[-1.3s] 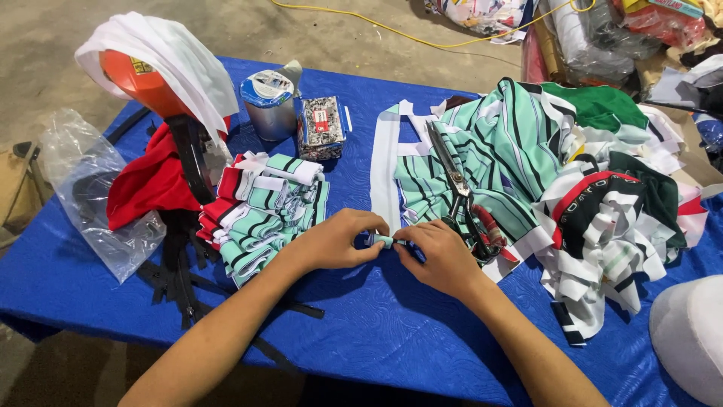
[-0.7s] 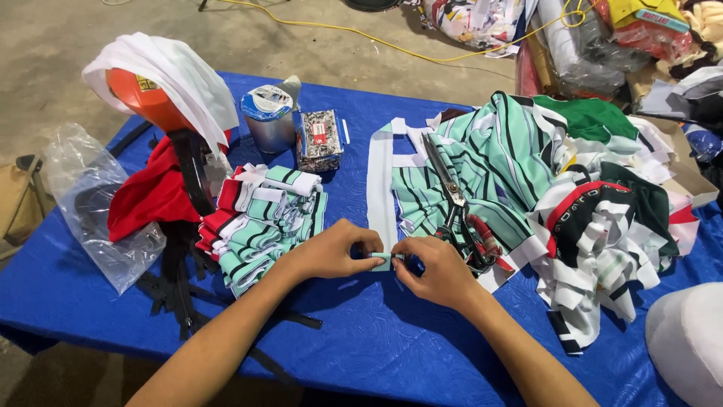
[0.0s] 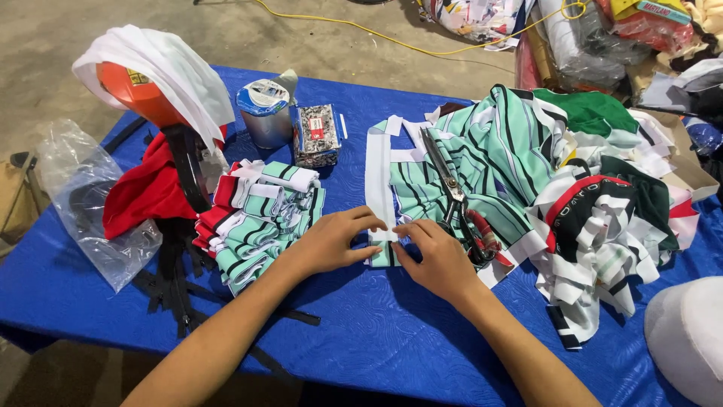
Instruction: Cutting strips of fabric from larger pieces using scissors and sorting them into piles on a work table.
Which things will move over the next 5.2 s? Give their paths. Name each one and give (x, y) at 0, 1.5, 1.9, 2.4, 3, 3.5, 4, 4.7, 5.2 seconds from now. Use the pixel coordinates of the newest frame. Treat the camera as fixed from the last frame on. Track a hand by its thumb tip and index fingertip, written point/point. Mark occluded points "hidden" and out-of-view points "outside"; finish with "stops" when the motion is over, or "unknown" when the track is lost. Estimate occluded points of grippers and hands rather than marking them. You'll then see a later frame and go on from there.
left hand: (379, 249)/(381, 235) (382, 263)/(387, 254) (383, 261)/(389, 251) (379, 252)/(388, 238) (379, 264)/(381, 243) (378, 263)/(380, 241) (380, 261)/(384, 237) (376, 263)/(376, 242) (374, 254)/(378, 246)
right hand: (395, 245)/(398, 238) (389, 263)/(400, 260) (391, 260)/(400, 258) (394, 253)/(394, 240) (394, 253)/(395, 241) (393, 262)/(392, 246) (392, 262)/(391, 246) (391, 257)/(392, 246) (390, 256)/(392, 246)

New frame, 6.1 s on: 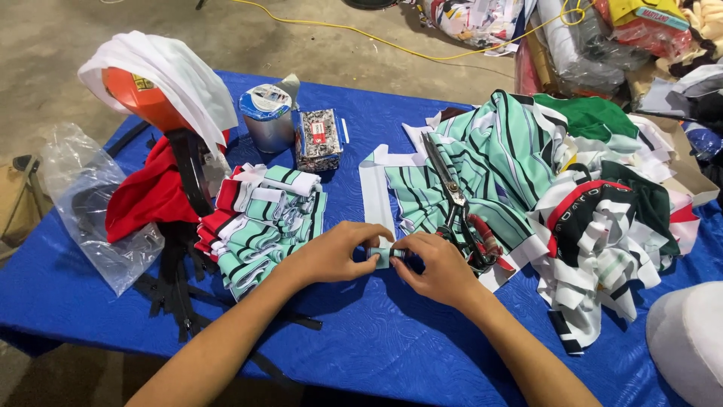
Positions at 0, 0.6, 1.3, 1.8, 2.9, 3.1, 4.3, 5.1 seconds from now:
narrow mint and white fabric strip: (380, 228) (382, 230) (379, 232) (381, 241) (381, 233) (383, 234) (383, 244) (380, 241)
left hand: (377, 260)/(392, 240) (375, 273)/(377, 259) (374, 277)/(381, 262) (374, 272)/(377, 265) (377, 254)/(379, 241) (372, 243)/(381, 232) (386, 255)/(382, 259) (379, 262)/(389, 240)
right hand: (395, 261)/(394, 250) (392, 270)/(393, 256) (383, 273)/(391, 264) (388, 271)/(393, 265) (393, 252)/(393, 244) (387, 275)/(389, 262) (390, 286)/(397, 279) (391, 263)/(384, 239)

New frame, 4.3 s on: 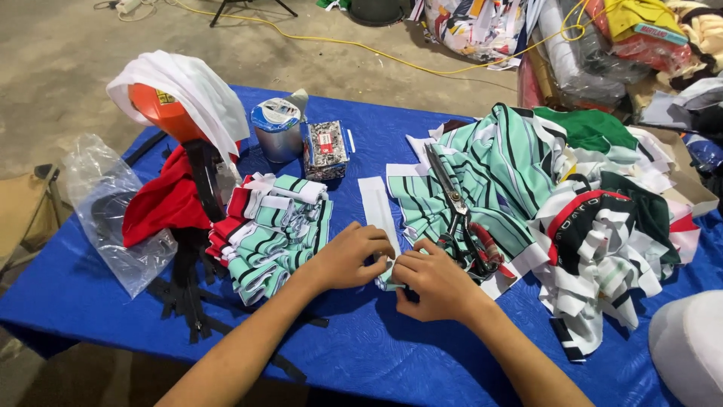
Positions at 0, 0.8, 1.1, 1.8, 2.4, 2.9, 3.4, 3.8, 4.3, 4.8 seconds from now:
left hand: (389, 260)/(385, 264) (383, 266)/(392, 245) (380, 261)/(378, 255) (384, 271)/(384, 262) (380, 263)/(385, 255) (383, 265)/(383, 257) (380, 252)/(382, 248) (389, 264)/(384, 258) stops
right hand: (393, 290)/(400, 283) (394, 267)/(387, 244) (390, 276)/(391, 260) (393, 270)/(394, 263) (394, 266)/(389, 254) (393, 264)/(389, 255) (391, 273)/(384, 266) (390, 271)/(387, 262) (388, 276)/(391, 265) (387, 283)/(391, 274)

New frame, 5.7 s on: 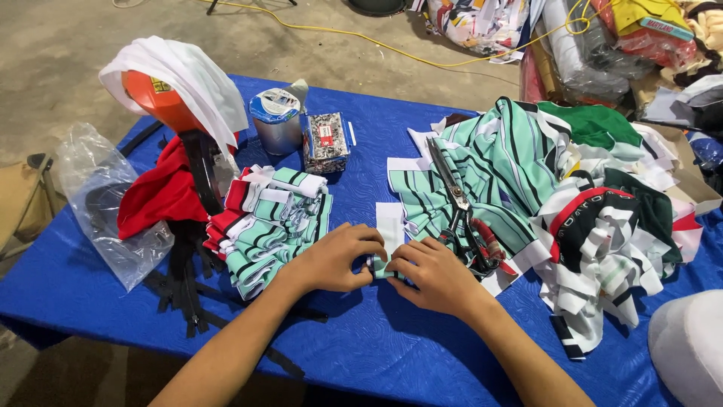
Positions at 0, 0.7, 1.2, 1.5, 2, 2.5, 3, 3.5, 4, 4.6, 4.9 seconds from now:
left hand: (367, 269)/(385, 261) (369, 280)/(391, 266) (380, 267)/(386, 261) (386, 264)/(387, 258) (387, 269)/(393, 251) (388, 263)/(397, 228) (391, 268)/(400, 233) (383, 264)/(399, 233) (385, 259)/(396, 236) (387, 274)/(386, 251) (384, 269)/(383, 260)
right hand: (388, 278)/(394, 272) (392, 276)/(401, 272) (393, 276)/(399, 264) (399, 267)/(400, 257) (400, 262)/(400, 248) (397, 260)/(397, 247) (398, 260)/(398, 246) (398, 260)/(398, 250) (399, 257)/(399, 244) (397, 254)/(399, 239) (396, 275)/(399, 255)

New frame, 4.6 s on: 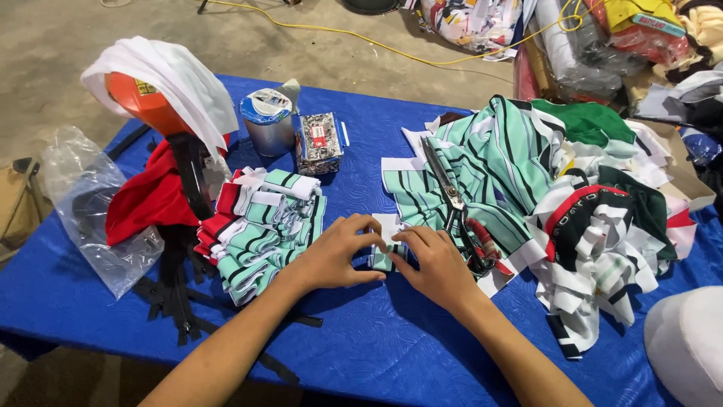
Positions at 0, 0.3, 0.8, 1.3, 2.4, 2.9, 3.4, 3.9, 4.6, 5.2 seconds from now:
narrow mint and white fabric strip: (385, 252) (386, 253) (379, 261) (376, 264) (377, 259) (375, 256) (382, 249) (381, 230) hidden hidden
left hand: (382, 277)/(380, 254) (378, 272)/(377, 262) (384, 260)/(379, 254) (390, 265)/(382, 261) (383, 257)/(384, 251) (379, 271)/(387, 236) (377, 247)/(377, 219) (320, 177)/(333, 183) (255, 222)/(253, 219) (439, 224)/(429, 200)
right hand: (392, 256)/(394, 241) (390, 277)/(393, 257) (390, 275)/(392, 268) (390, 268)/(391, 259) (388, 268)/(390, 261) (387, 257)/(388, 248) (382, 265)/(381, 235) (384, 240)/(383, 226) (261, 262)/(257, 252) (450, 238)/(476, 246)

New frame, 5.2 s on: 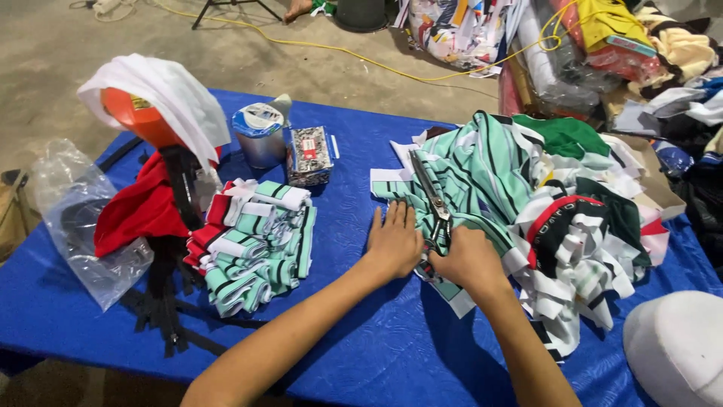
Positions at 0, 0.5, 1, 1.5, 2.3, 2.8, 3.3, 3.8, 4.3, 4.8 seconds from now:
large scissors with cloth-wrapped handles: (441, 213) (454, 219) (454, 200) (442, 212) (446, 267) (423, 267) (438, 246) (448, 268) (421, 229) (428, 240)
large mint fabric with black stripes: (465, 184) (457, 186) (451, 181) (450, 177) (455, 177) (458, 177) (458, 172) (456, 170) (459, 172) (450, 174)
left hand: (420, 233)/(410, 210) (424, 222)/(392, 187) (424, 225)/(398, 199) (402, 196)/(380, 179) (410, 184)/(398, 177) (404, 164)/(389, 152) (379, 172)/(378, 155) (373, 156)/(368, 134) (398, 161)/(386, 132) (377, 204)/(361, 175)
right hand: (431, 246)/(456, 253) (461, 214)/(458, 239) (497, 222)/(448, 242) (476, 230)/(434, 255) (492, 280)/(449, 322) (470, 280)/(430, 326) (481, 240)/(447, 287) (482, 268)/(466, 319) (479, 234)/(425, 278) (464, 246)/(433, 291)

